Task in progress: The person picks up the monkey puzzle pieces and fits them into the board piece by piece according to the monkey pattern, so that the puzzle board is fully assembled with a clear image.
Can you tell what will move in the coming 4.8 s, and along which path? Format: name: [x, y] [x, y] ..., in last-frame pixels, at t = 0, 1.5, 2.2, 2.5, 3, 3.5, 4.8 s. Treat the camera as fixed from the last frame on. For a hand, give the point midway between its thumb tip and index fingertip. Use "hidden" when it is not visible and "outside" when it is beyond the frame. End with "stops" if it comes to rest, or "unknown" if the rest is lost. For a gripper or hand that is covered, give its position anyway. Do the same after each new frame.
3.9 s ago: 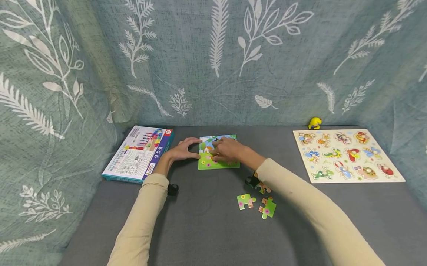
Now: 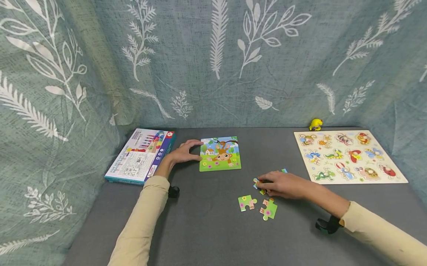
orange monkey-face centre jigsaw piece: [261, 186] [249, 169] [221, 153] stops
right hand: [252, 188] [240, 171] [214, 155] [212, 155] [211, 155] [211, 155] [288, 182]

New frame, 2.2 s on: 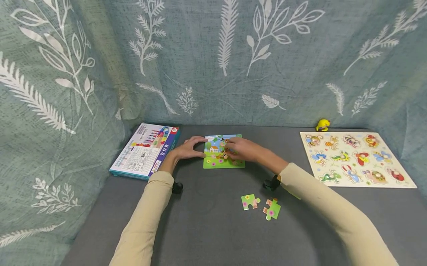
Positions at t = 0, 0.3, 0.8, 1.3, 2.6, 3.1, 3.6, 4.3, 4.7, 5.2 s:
right hand: [218, 152] [216, 153] [215, 153] [215, 152] [293, 182] [296, 187] [294, 186] [287, 179] [279, 174] [276, 171]

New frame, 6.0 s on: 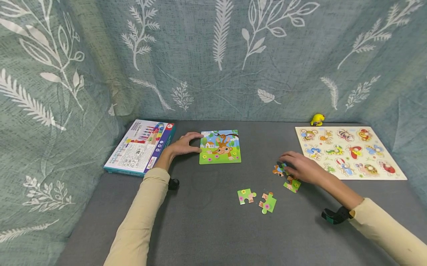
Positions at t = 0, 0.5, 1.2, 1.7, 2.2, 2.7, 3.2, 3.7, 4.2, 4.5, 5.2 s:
blue and orange edge jigsaw piece: [280, 170] [280, 171] [280, 170] [280, 170] [281, 163] [277, 163] [269, 159] [243, 153] [229, 143] stops
right hand: [271, 164] [271, 173] [272, 172] [272, 172] [274, 166] [270, 165] [262, 160] [237, 152] [224, 146] stops

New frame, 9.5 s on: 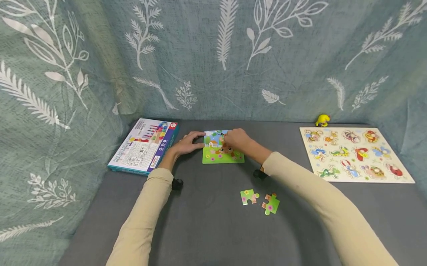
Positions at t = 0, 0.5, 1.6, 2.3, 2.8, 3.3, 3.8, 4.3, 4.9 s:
green corner jigsaw piece with yellow and pink flowers: [249, 197] [249, 197] [248, 197] [245, 192] [238, 197] [237, 200] [236, 191] [226, 169] [211, 156]
right hand: [220, 143] [221, 143] [238, 198] [238, 184] [228, 201] [226, 200] [226, 191] [217, 170] [205, 157]

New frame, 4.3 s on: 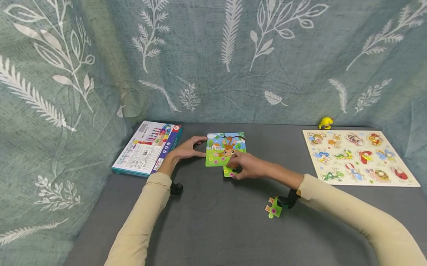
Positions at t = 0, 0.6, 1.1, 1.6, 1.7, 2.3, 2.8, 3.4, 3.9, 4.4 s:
green corner jigsaw piece with yellow and pink flowers: [230, 171] [214, 158] [213, 156] [212, 157] [212, 156] [212, 158] stops
right hand: [221, 172] [209, 158] [206, 160] [207, 162] [207, 161] [207, 162] [208, 161] [208, 161] [207, 161] [211, 161]

